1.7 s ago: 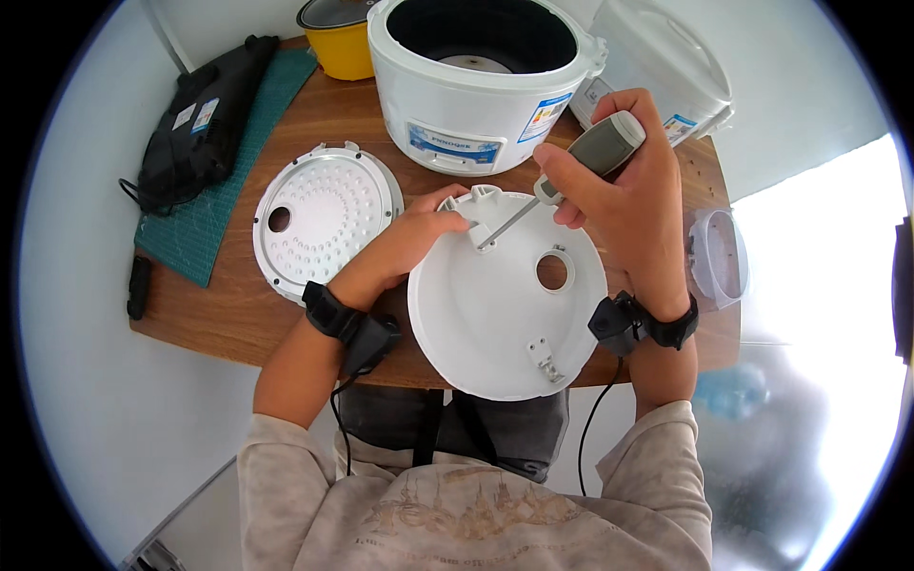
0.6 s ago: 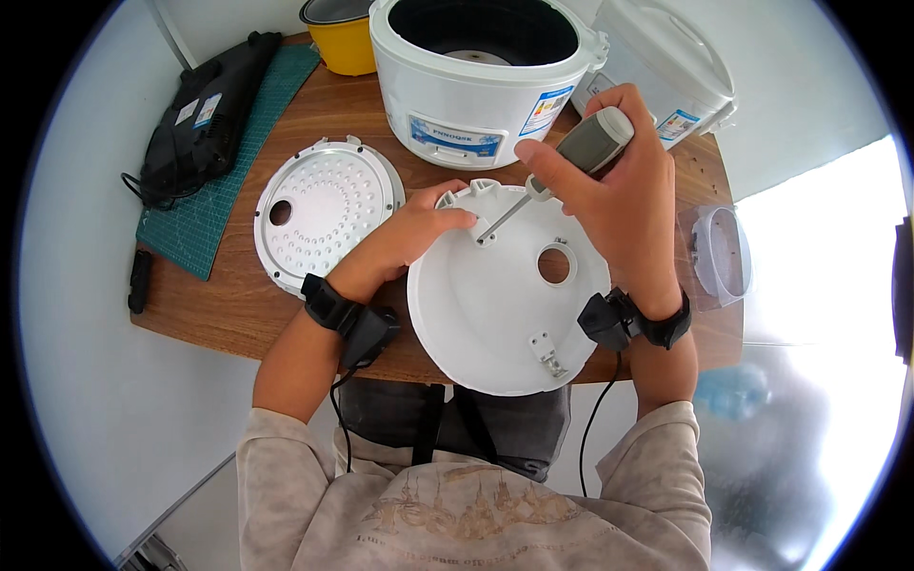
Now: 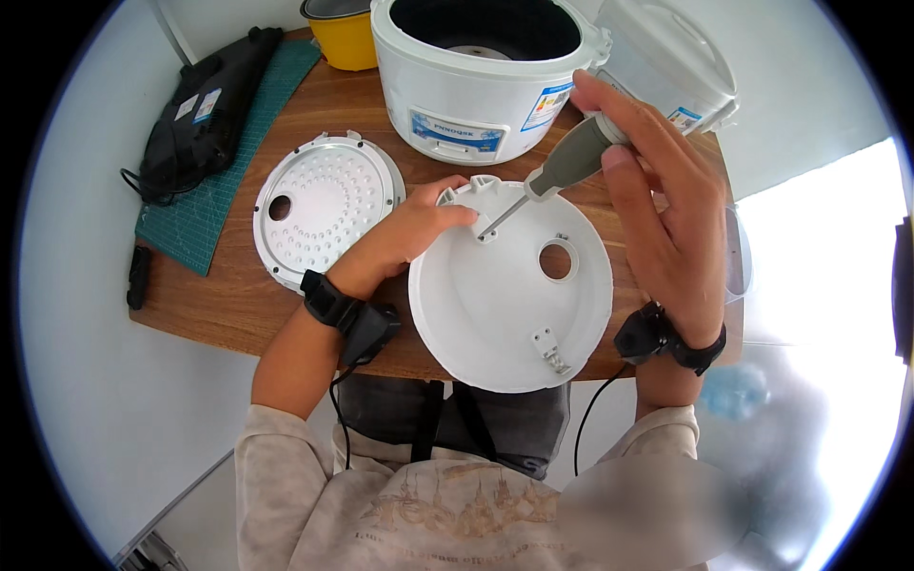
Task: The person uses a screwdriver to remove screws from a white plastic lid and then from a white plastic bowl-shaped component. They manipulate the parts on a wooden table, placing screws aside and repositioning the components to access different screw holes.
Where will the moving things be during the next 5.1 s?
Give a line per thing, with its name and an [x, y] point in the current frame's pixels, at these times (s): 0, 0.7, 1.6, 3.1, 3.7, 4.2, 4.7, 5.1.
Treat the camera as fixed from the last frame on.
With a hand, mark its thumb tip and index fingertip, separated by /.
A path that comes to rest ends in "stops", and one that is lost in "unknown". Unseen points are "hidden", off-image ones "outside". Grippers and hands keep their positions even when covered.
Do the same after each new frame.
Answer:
gray-handled screwdriver: [564, 166] [565, 192] [686, 190] [613, 303] stops
stars-and-stripes screwdriver: hidden hidden [659, 321] [657, 306] [710, 307] [552, 243] [545, 234] [539, 232]
left hand: [478, 214]/[466, 187] [481, 215]/[470, 188] [482, 216]/[480, 190] [488, 225]/[487, 195] [495, 225]/[489, 192] stops
right hand: [620, 154]/[584, 95] [555, 207]/[550, 131] [679, 184]/[699, 186] [654, 326]/[669, 303] [720, 333]/[760, 301] [582, 215]/[606, 181] [576, 206]/[595, 171] [567, 204]/[581, 166]

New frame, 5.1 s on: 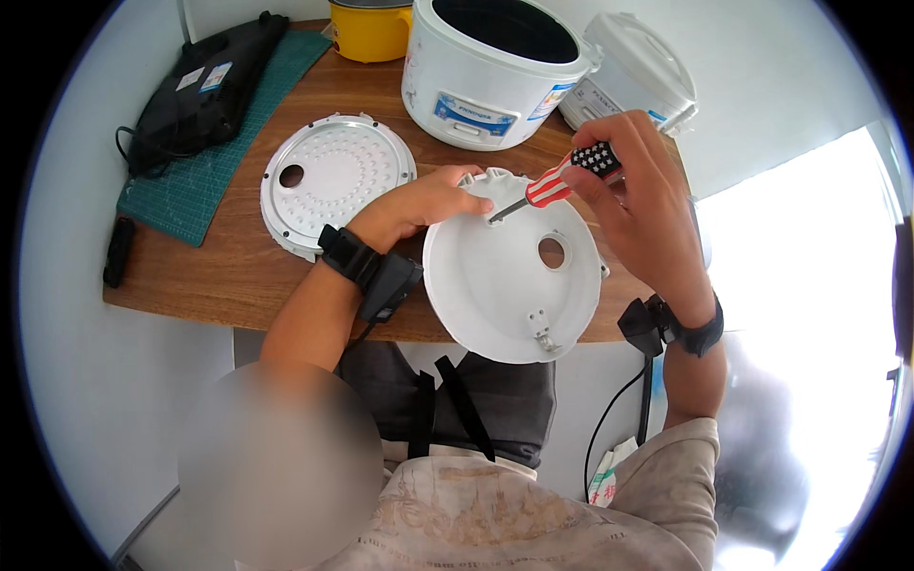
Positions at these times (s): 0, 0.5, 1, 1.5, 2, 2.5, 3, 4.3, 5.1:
stars-and-stripes screwdriver: [556, 183] [544, 166] [547, 179] [544, 176] [557, 175] [539, 184] [550, 187] [686, 251] [647, 280]
right hand: [570, 175]/[583, 142] [550, 140]/[564, 112] [554, 131]/[575, 112] [542, 151]/[574, 120] [534, 170]/[559, 119] [532, 187]/[552, 135] [535, 187]/[560, 134] [686, 275]/[709, 272] [643, 306]/[662, 300]

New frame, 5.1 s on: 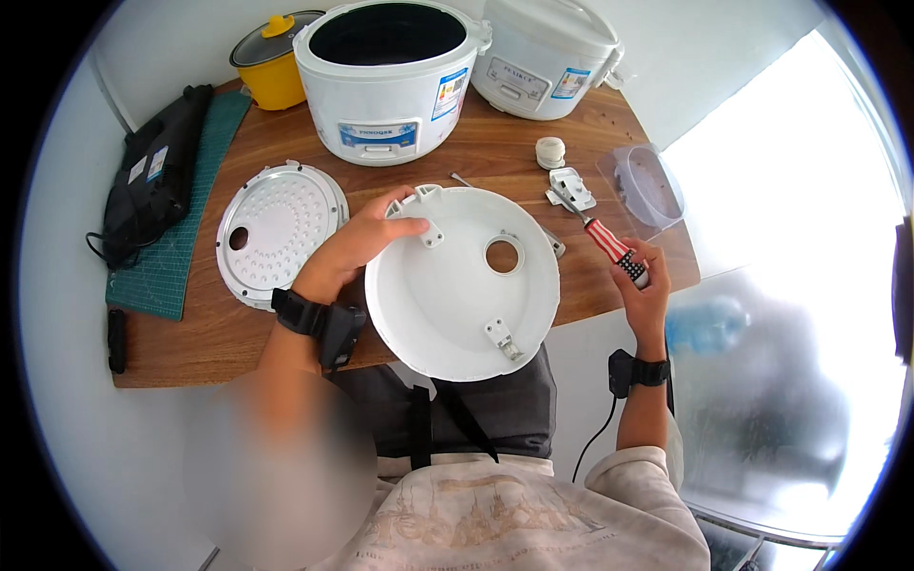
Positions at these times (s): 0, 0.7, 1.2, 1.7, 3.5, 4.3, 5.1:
stars-and-stripes screwdriver: [607, 243] [577, 247] hidden hidden hidden hidden hidden
left hand: [430, 222]/[417, 198] [431, 222]/[419, 197] [431, 223]/[427, 200] [428, 224]/[425, 203] [432, 227]/[433, 202] stops
right hand: [612, 270]/[630, 258] [588, 245]/[586, 231] [527, 235]/[517, 232] [528, 236]/[519, 234] [455, 242]/[454, 238] stops

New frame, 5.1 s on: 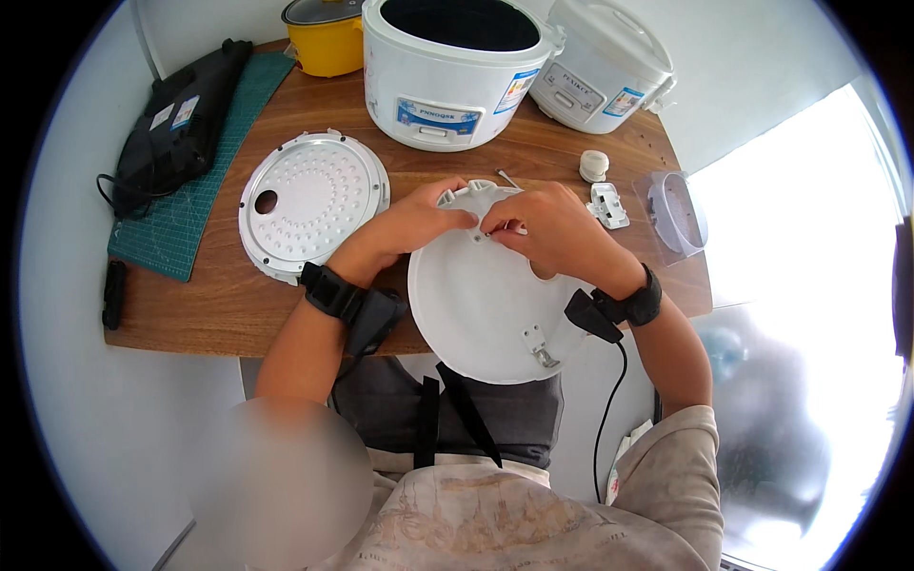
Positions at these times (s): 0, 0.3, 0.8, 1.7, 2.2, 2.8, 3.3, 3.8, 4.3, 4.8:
right hand: [499, 237]/[492, 230] [498, 236]/[491, 235] [498, 239]/[494, 232] [504, 238]/[497, 231] [504, 237]/[499, 234] [497, 234]/[504, 235] [496, 228]/[505, 228] [500, 236]/[506, 235] [500, 234]/[503, 234] [596, 211]/[604, 213]

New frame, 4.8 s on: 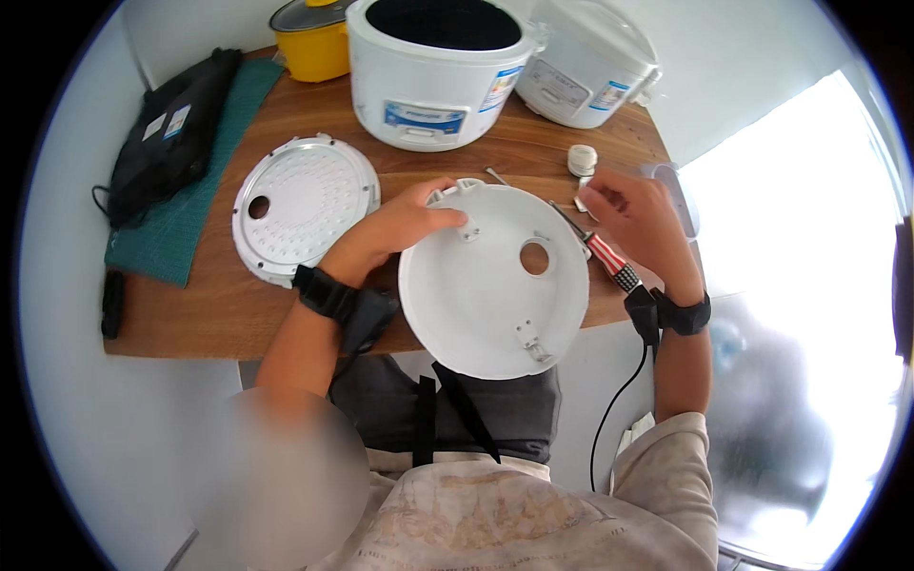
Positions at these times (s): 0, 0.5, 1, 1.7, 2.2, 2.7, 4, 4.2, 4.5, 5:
stars-and-stripes screwdriver: [604, 256] [600, 256] [666, 235] [547, 191] [533, 189] [510, 177] [512, 189] [523, 186] [522, 190] [524, 196]
right hand: [582, 202]/[590, 204] [618, 291]/[628, 264] [698, 231]/[702, 209] [565, 180]/[590, 126] [547, 185]/[560, 113] [530, 182]/[521, 99] [514, 197]/[524, 140] [515, 185]/[538, 140] [521, 185]/[541, 135] [521, 186]/[535, 150]

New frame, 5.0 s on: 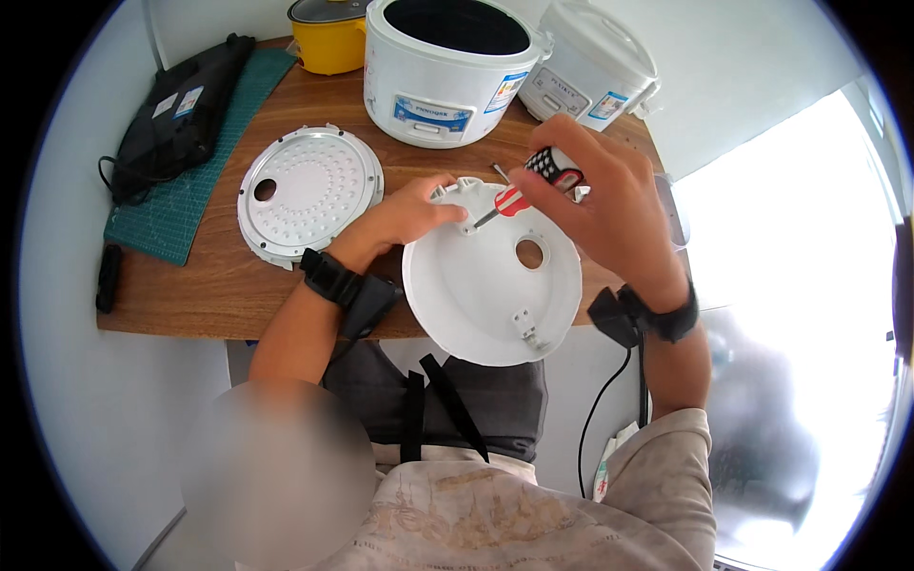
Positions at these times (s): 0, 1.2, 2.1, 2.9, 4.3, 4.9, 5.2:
stars-and-stripes screwdriver: [524, 190] [519, 189] [604, 203] [613, 199] [605, 176] [595, 183] [589, 186]
small metal screw: hidden hidden [542, 221] [507, 219] [457, 175] [456, 187] [456, 188]
left hand: [464, 216]/[456, 191] [468, 215]/[462, 194] [465, 211]/[458, 190] [463, 186]/[457, 169] [464, 188]/[448, 178] [473, 203]/[446, 189] [473, 206]/[450, 192]
right hand: [521, 181]/[536, 148] [515, 191]/[545, 149] [615, 190]/[641, 170] [642, 182]/[661, 166] [656, 170]/[669, 152] [638, 179]/[658, 155] [624, 190]/[650, 159]

